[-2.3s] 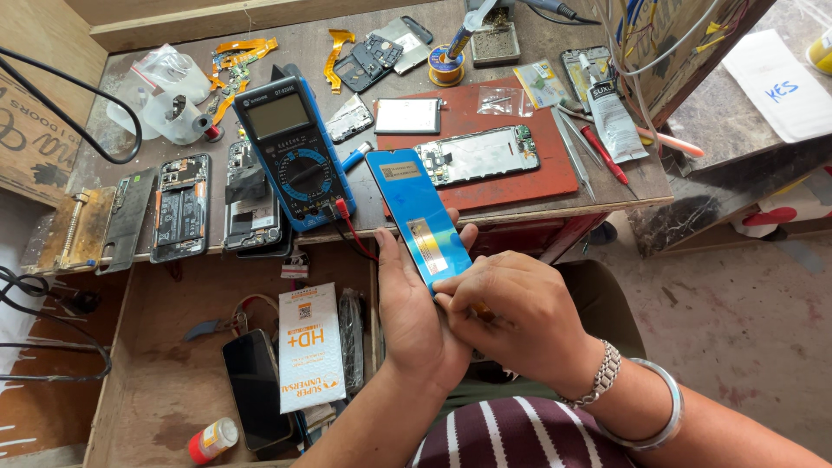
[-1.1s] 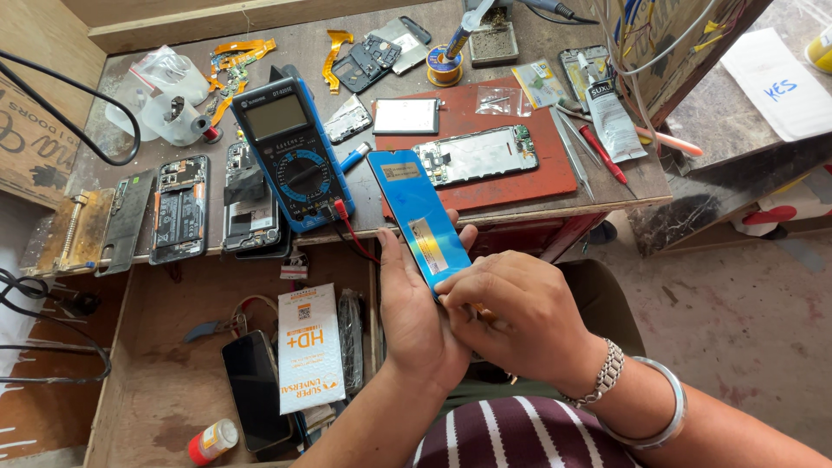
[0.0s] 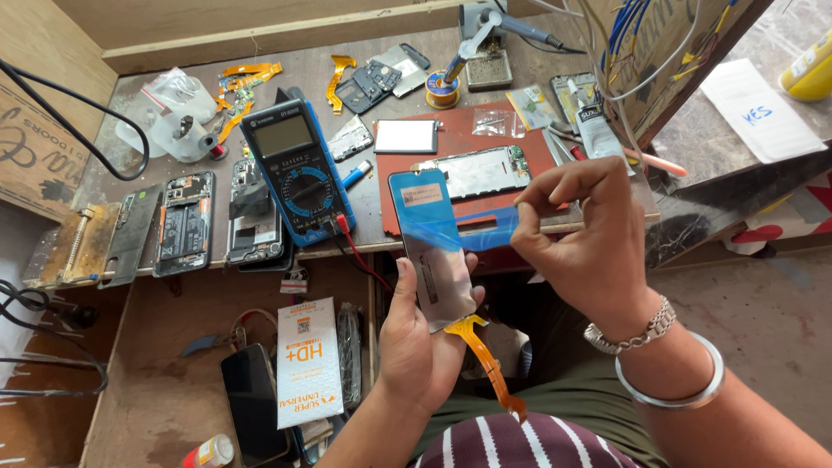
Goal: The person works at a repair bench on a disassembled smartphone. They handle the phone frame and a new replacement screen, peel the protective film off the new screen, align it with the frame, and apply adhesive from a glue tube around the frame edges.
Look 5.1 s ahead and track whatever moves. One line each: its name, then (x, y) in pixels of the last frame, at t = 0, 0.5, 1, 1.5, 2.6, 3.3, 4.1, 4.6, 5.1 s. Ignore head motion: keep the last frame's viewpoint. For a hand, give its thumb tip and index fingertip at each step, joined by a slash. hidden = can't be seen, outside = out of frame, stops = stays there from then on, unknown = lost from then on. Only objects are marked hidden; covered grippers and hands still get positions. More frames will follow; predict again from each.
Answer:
replacement screen with orange flex cable: (433, 247) (434, 257) (467, 276) (468, 260) (484, 233) (478, 229) (473, 240) (471, 246) (391, 288)
blue protective film: (449, 225) (506, 174) (613, 183) (674, 290) hidden hidden hidden hidden hidden
white and orange HD+ packet: (309, 363) (309, 363) (309, 363) (309, 363) (309, 363) (309, 363) (311, 353) (301, 351) (353, 330)
left hand: (396, 260)/(439, 239) (397, 271)/(444, 238) (429, 303)/(491, 269) (427, 307)/(511, 272) (441, 241)/(506, 235) (423, 246)/(470, 234) (330, 342)/(284, 313) (306, 335)/(266, 299) (347, 301)/(329, 270)
right hand: (521, 211)/(566, 187) (618, 146)/(678, 133) (720, 218)/(773, 214) (737, 322)/(766, 322) (545, 240)/(522, 237) (503, 229)/(493, 230) (499, 237)/(482, 242) (495, 242)/(482, 245) (408, 278)/(405, 283)

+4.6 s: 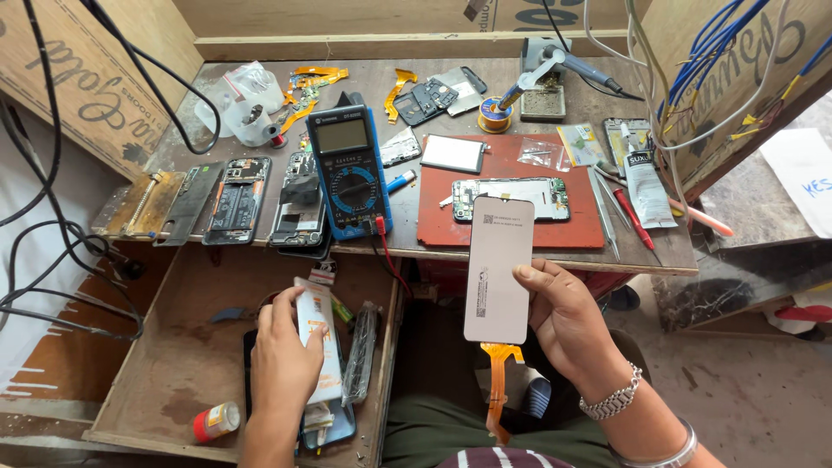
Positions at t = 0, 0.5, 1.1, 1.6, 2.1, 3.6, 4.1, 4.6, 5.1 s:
replacement screen with orange flex cable: (499, 270) (414, 297) (356, 296) (281, 188) (302, 194) stops
white and orange HD+ packet: (320, 341) (373, 330) (327, 318) (254, 220) (276, 205) stops
smartphone frame: (512, 194) (512, 194) (512, 194) (512, 194) (512, 194) (504, 182) (513, 172) (501, 166) (496, 164)
left hand: (327, 326)/(297, 286) (373, 300)/(360, 268) (338, 305)/(311, 260) (271, 185)/(249, 145) (299, 195)/(284, 156) (442, 194)/(417, 149) (467, 183)/(452, 156) (463, 180)/(443, 157) (448, 181)/(429, 154)
right hand: (525, 269)/(511, 270) (434, 289)/(430, 294) (391, 295)/(402, 285) (419, 313)/(419, 303) (457, 298)/(453, 286) (538, 195)/(537, 174) (556, 170)/(538, 185) (556, 163)/(533, 177) (576, 147)/(549, 167)

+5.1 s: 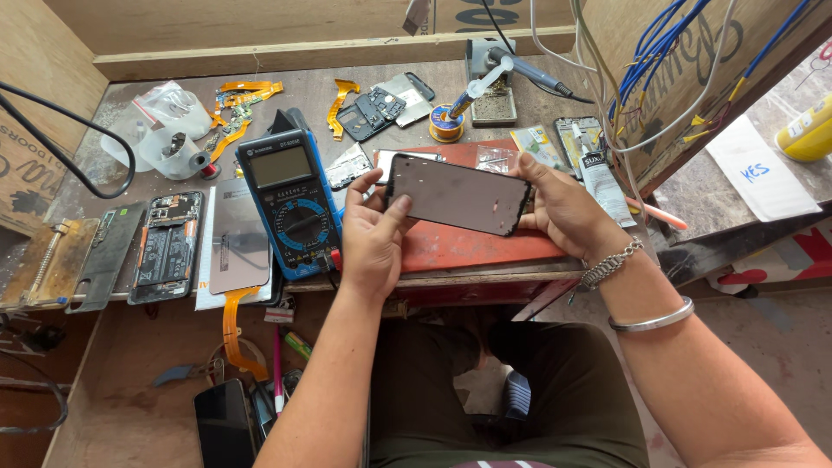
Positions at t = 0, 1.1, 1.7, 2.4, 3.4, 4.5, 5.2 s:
smartphone frame: (458, 195) (447, 209) (448, 202) (439, 199) (426, 211) stops
left hand: (404, 199)/(380, 171) (395, 203)/(374, 189) (404, 187)/(386, 167) (382, 168)/(397, 141) (379, 170)/(437, 163) (375, 165)/(432, 155) (379, 171)/(409, 144)
right hand: (531, 153)/(505, 174) (526, 222)/(505, 185) (504, 218)/(493, 205) (488, 223)/(477, 216) (463, 250)/(461, 240) stops

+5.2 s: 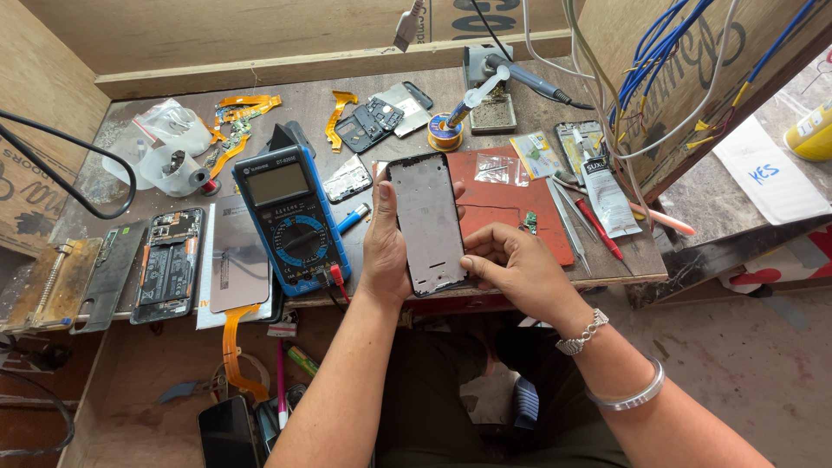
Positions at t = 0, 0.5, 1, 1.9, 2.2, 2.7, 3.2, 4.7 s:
smartphone frame: (428, 224) (429, 225) (429, 226) (427, 227) (427, 228) (462, 253) (443, 235) (442, 243)
left hand: (379, 184)/(410, 155) (383, 189)/(434, 170) (383, 188)/(430, 167) (380, 189)/(442, 180) (379, 187)/(443, 181) (439, 207)/(484, 219) (408, 187)/(467, 189) (403, 197)/(472, 198)
right hand: (465, 262)/(464, 252) (465, 264)/(464, 254) (466, 265)/(465, 255) (464, 266)/(464, 255) (468, 259)/(467, 255) (520, 221)/(510, 251) (520, 213)/(508, 240) (364, 189)/(329, 157)

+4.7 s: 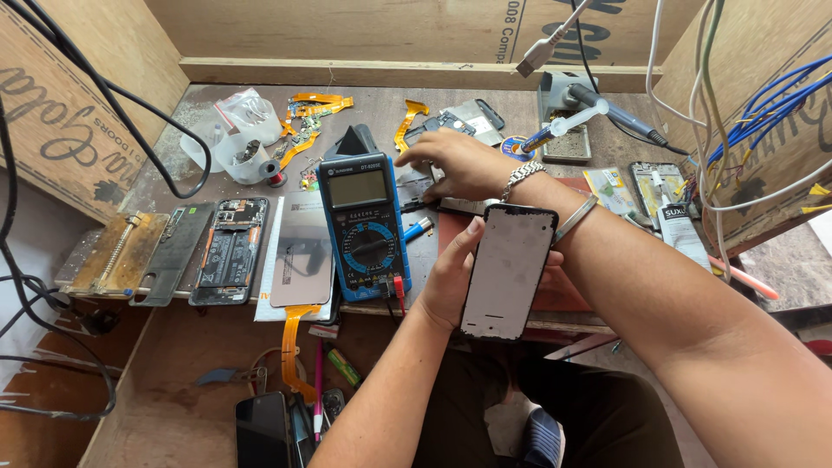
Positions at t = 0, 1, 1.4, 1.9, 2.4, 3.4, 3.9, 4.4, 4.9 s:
smartphone frame: (508, 272) (501, 270) (492, 260) stops
small black motherboard cover plate: (415, 178) (594, 217) (590, 241) (586, 252) (585, 251) (594, 268) (590, 260) (591, 246) (598, 245)
left hand: (475, 219)/(545, 229) (467, 218)/(531, 217) (453, 211)/(510, 207) stops
right hand: (426, 203)/(397, 166) (613, 225)/(605, 205) (613, 246)/(601, 228) (605, 256)/(586, 235) (598, 260)/(595, 237) (582, 300)/(588, 289) (586, 281)/(591, 280) (589, 269)/(610, 260) (616, 259)/(614, 243)

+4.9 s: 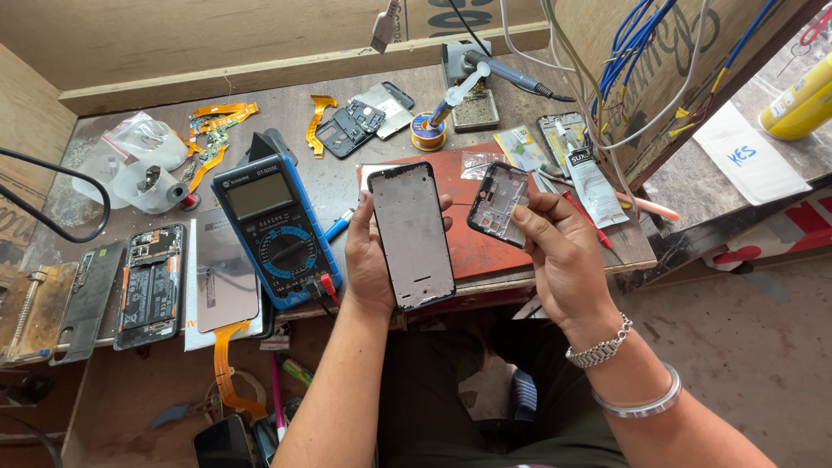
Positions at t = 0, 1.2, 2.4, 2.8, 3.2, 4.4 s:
small black motherboard cover plate: (501, 204) (485, 218) (492, 214) (487, 218) (487, 218) (511, 200)
left hand: (363, 194)/(419, 180) (364, 194)/(422, 182) (340, 194)/(399, 177) (343, 193)/(401, 176) stops
right hand: (525, 213)/(522, 199) (498, 237)/(498, 229) (505, 234)/(505, 229) (496, 242)/(498, 243) (497, 242)/(498, 241) (519, 211)/(542, 192)

